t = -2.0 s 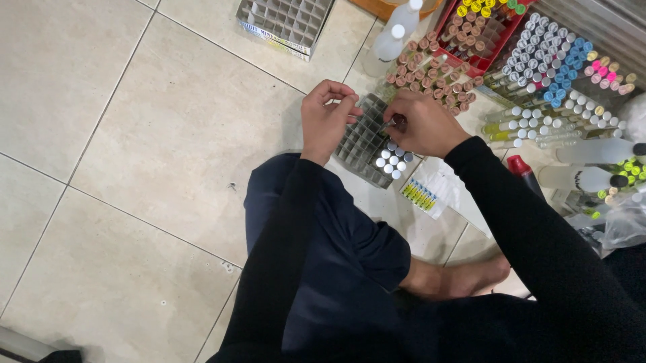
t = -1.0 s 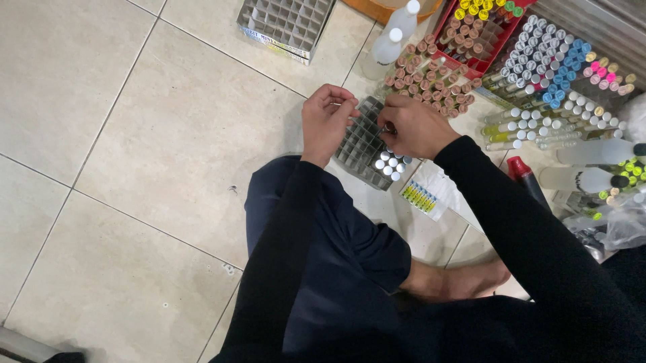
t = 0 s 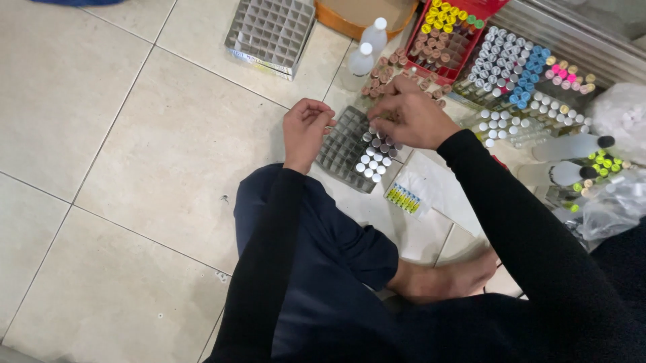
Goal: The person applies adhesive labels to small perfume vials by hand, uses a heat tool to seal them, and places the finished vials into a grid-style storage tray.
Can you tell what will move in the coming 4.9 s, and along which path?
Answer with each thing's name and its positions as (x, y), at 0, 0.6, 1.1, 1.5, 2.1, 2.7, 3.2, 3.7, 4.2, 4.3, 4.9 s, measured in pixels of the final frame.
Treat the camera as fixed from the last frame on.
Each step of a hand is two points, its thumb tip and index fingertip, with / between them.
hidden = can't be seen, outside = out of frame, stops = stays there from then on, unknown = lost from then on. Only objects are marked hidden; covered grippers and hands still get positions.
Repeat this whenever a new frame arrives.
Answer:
left hand: (331, 113)/(329, 111) (401, 169)/(401, 164) (408, 208)/(420, 198) (403, 210)/(411, 192) stops
right hand: (374, 126)/(371, 117) (509, 219)/(506, 208) (452, 223)/(451, 216) (425, 213)/(428, 200) (417, 208)/(421, 200) (419, 207)/(419, 203) (417, 207)/(420, 201) (422, 205)/(421, 200) (425, 206)/(423, 199) (424, 206)/(422, 201) (425, 206)/(422, 205)

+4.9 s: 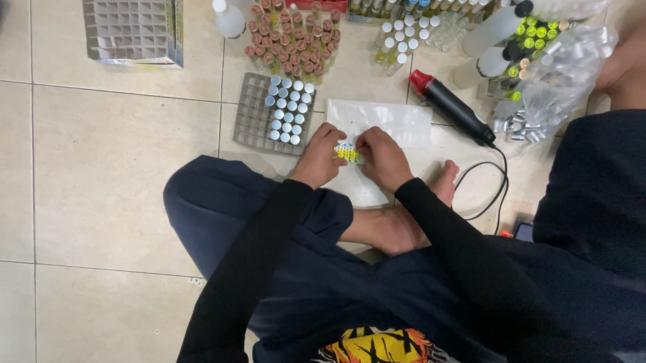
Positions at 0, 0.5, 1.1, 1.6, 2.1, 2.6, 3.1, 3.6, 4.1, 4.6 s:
silver-capped glass perfume vial: (399, 61) (399, 61) (399, 61) (399, 61) (396, 68) (395, 68) (384, 87) (399, 100) (402, 89) (401, 82)
small yellow adhesive label: (360, 157) (362, 154) (503, 87) (531, 40) (515, 55) (485, 79) (408, 123) (412, 118) (409, 107) (414, 96)
left hand: (344, 161)/(343, 138) (344, 162)/(347, 141) (351, 155)/(352, 142) (394, 86)/(382, 72) (400, 75)/(392, 65) (395, 74)/(388, 70) (378, 94)/(376, 73) (401, 117)/(390, 82) (407, 106)/(391, 78) (411, 103)/(385, 72)
right hand: (362, 149)/(358, 148) (371, 146)/(364, 140) (522, 76)/(523, 57) (552, 29)/outside (532, 51)/(520, 24) (492, 73)/(480, 47) (416, 111)/(406, 85) (421, 111)/(423, 79) (412, 98)/(430, 59) (414, 94)/(417, 91)

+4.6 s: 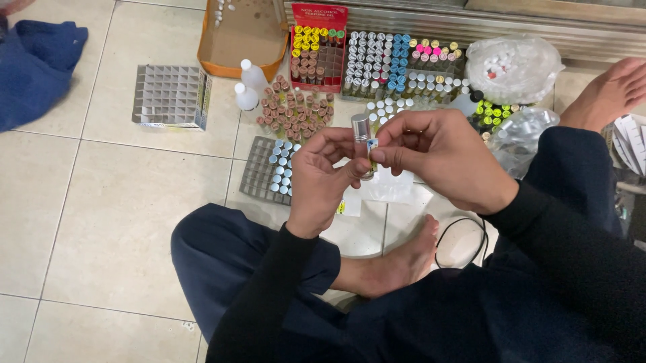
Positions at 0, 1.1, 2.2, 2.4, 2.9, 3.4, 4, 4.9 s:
right hand: (372, 155)/(375, 153) (377, 164)/(380, 166) (375, 160)/(379, 160) stops

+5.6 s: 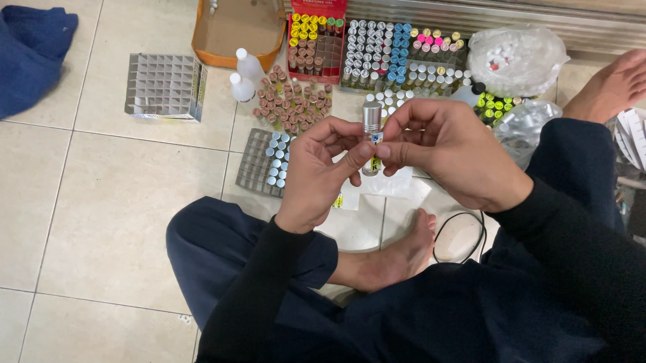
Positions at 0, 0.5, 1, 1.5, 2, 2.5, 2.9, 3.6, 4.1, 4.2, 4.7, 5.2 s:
silver-capped glass perfume vial: (371, 139) (371, 145) (376, 156) (385, 140) (396, 143) (395, 138) (402, 135) (398, 135) (393, 145) (394, 145) (384, 144) (388, 159)
small yellow adhesive label: (376, 152) (372, 163) (373, 172) (380, 152) (389, 157) (384, 149) (392, 146) (388, 147) (387, 156) (387, 155) (381, 153) (389, 172)
left hand: (373, 147)/(363, 136) (374, 146)/(370, 143) (375, 155)/(376, 156) (384, 160)/(380, 137) (384, 169)/(388, 137) (392, 161)/(373, 115) (389, 161)/(387, 142) (377, 166)/(371, 156) (377, 160)/(377, 150) (373, 152)/(381, 149) (380, 172)/(374, 143) (376, 163)/(382, 153)
right hand: (375, 155)/(383, 142) (376, 162)/(383, 136) (380, 163)/(377, 136) (391, 151)/(378, 116) (391, 148)/(390, 134) (390, 131)/(395, 125) (397, 128)/(404, 121) (399, 129)/(401, 121) (395, 148)/(383, 116) (395, 146)/(383, 118) (401, 119)/(369, 118) (399, 150)/(373, 128)

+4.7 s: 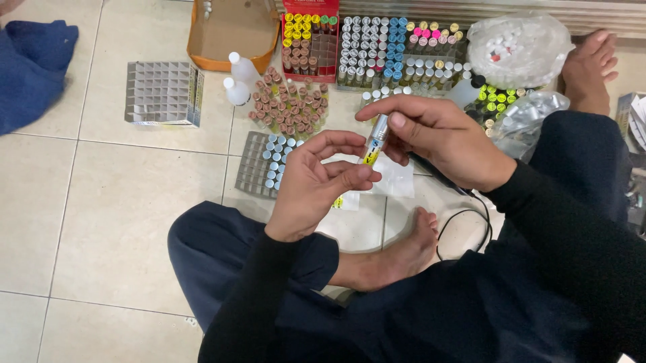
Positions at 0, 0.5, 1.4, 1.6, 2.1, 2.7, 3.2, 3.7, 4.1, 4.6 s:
silver-capped glass perfume vial: (374, 144) (381, 159) (332, 140) (337, 143) (325, 144) (322, 125) (329, 126) stops
small yellow adhesive label: (372, 153) (382, 172) (339, 146) (344, 150) (333, 151) (329, 134) (337, 136) stops
black heat gun with red nozzle: hidden hidden (426, 153) (426, 156) (419, 149) (416, 138) (417, 138) (418, 144) (416, 145) (413, 143)
left hand: (372, 173)/(366, 143) (367, 163)/(375, 153) (332, 149)/(327, 125) (335, 152)/(331, 129) (323, 156)/(318, 131) (324, 138)/(313, 111) (332, 139)/(320, 109) (338, 142)/(325, 112) (333, 142)/(323, 112) (331, 143)/(323, 113)
right hand: (390, 118)/(359, 118) (392, 149)/(365, 128) (422, 171)/(420, 132) (425, 171)/(426, 142) (413, 168)/(422, 145) (428, 153)/(423, 128) (432, 154)/(421, 127) (433, 158)/(422, 133) (430, 163)/(418, 136) (428, 162)/(416, 134)

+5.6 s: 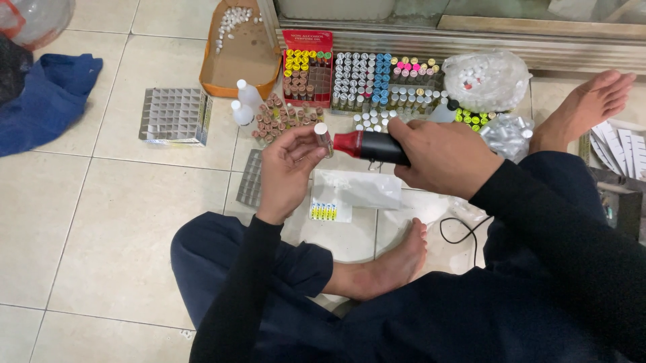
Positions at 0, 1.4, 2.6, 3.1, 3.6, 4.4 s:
right hand: (401, 170)/(400, 144) (406, 173)/(402, 147) (408, 169)/(411, 143) (412, 172)/(405, 148) stops

